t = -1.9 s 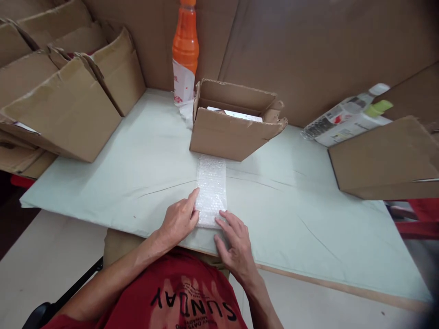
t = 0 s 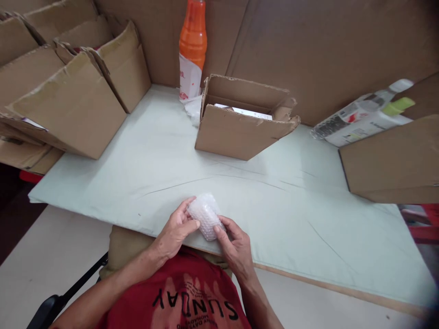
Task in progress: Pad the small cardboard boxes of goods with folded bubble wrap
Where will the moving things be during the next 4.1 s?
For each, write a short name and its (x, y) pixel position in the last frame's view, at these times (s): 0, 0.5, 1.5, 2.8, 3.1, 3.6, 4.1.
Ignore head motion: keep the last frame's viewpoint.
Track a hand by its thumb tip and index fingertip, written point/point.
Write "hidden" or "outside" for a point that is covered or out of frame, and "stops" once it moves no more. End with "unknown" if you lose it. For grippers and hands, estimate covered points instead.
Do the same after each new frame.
bubble wrap strip: (206, 216) (207, 222) (224, 94) (215, 105) (214, 104) (214, 105) (214, 117)
left hand: (202, 220)/(198, 199) (204, 221)/(203, 211) (205, 158)/(201, 134) stops
right hand: (216, 226)/(213, 219) (214, 226)/(214, 220) (234, 79)/(232, 86) (215, 89)/(212, 100) (212, 88)/(211, 98) (212, 85)/(208, 92) (210, 103)/(209, 112)

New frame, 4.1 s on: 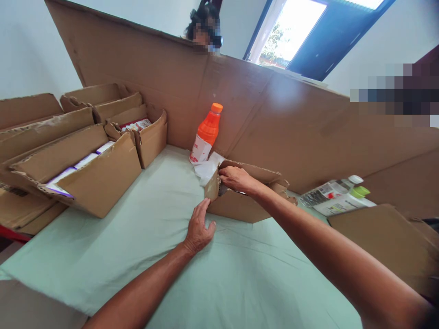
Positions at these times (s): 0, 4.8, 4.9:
cardboard box with purple tissue packs: (84, 172) (104, 175) (124, 185)
left hand: (211, 223)/(211, 200) (103, 185)/(120, 167) (114, 205)/(136, 187)

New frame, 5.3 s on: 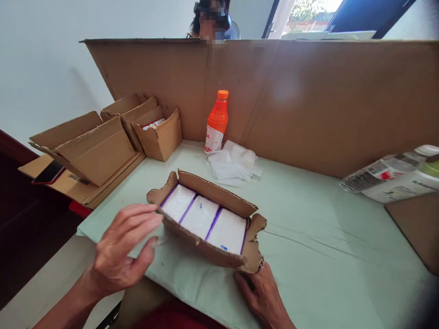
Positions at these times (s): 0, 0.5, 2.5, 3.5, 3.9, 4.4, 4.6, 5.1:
cardboard box with purple tissue packs: (206, 222) (205, 221) (218, 200) (238, 190) (245, 187) (238, 185) stops
short bubble wrap sheet: hidden hidden (285, 186) (300, 206) stops
left hand: (151, 234)/(162, 218) (168, 218)/(165, 200) (190, 219)/(184, 211) (204, 207)/(199, 196) (209, 204)/(204, 195) unknown
right hand: (239, 272)/(232, 257) (240, 275)/(239, 246) (297, 195)/(300, 192) (255, 221)/(256, 218) (262, 220)/(261, 218) (263, 221)/(261, 211) stops

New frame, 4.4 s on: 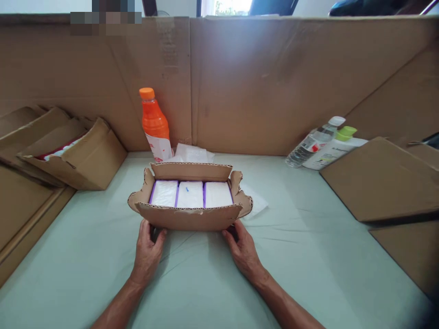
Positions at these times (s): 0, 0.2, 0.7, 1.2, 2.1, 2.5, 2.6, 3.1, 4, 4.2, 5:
short bubble wrap sheet: (256, 201) (256, 201) (256, 201) (256, 201) (257, 242) (201, 281) (198, 279) (204, 277) (196, 288) (195, 300) (193, 178)
right hand: (225, 230)/(222, 217) (225, 230)/(221, 217) (224, 230)/(222, 216) (244, 220)/(242, 206) (275, 251)/(263, 241) (231, 292)/(226, 294) (227, 287)/(224, 287) (229, 288)/(229, 275) (235, 301)/(228, 276) (240, 319)/(229, 305) (237, 198)/(235, 205)

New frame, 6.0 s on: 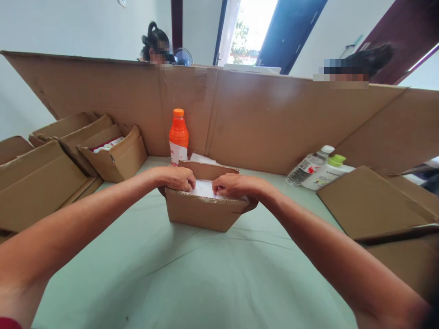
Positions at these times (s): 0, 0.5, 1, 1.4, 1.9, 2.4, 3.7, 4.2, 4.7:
cardboard box with purple tissue packs: (204, 199) (204, 199) (249, 232) (271, 225) (359, 216) (371, 214) (321, 194) stops
short bubble wrap sheet: (204, 188) (247, 220) (247, 220) (247, 220) (247, 220) (247, 220) hidden hidden hidden
cardboard box with snack bags: (115, 154) (115, 154) (115, 154) (115, 154) hidden hidden (117, 152) (118, 162) (107, 233)
left hand: (187, 188)/(195, 191) (163, 206)/(158, 188) (202, 235)/(202, 219) (230, 224)/(223, 216) (315, 227)/(305, 204) (323, 224)/(321, 206) (122, 163)/(116, 143) (109, 167)/(119, 158) (21, 290)/outside
right hand: (221, 192)/(215, 196) (243, 221)/(245, 203) (271, 263)/(276, 252) (289, 261)/(302, 243) (345, 254)/(365, 245) (342, 250)/(353, 242) unknown

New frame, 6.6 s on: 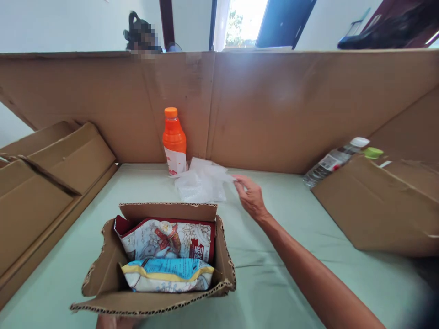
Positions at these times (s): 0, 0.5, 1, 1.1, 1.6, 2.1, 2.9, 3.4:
cardboard box with snack bags: hidden (165, 250) (165, 249) (164, 248) (182, 229) (191, 201) stops
long bubble wrap strip: (214, 175) (276, 133) (268, 248) (268, 248) (268, 248) (268, 248) outside outside
right hand: (236, 181)/(229, 179) (329, 94)/(319, 95) (272, 297)/(263, 282) (266, 307)/(256, 283) (219, 261)/(218, 245) (236, 242)/(232, 223) outside outside

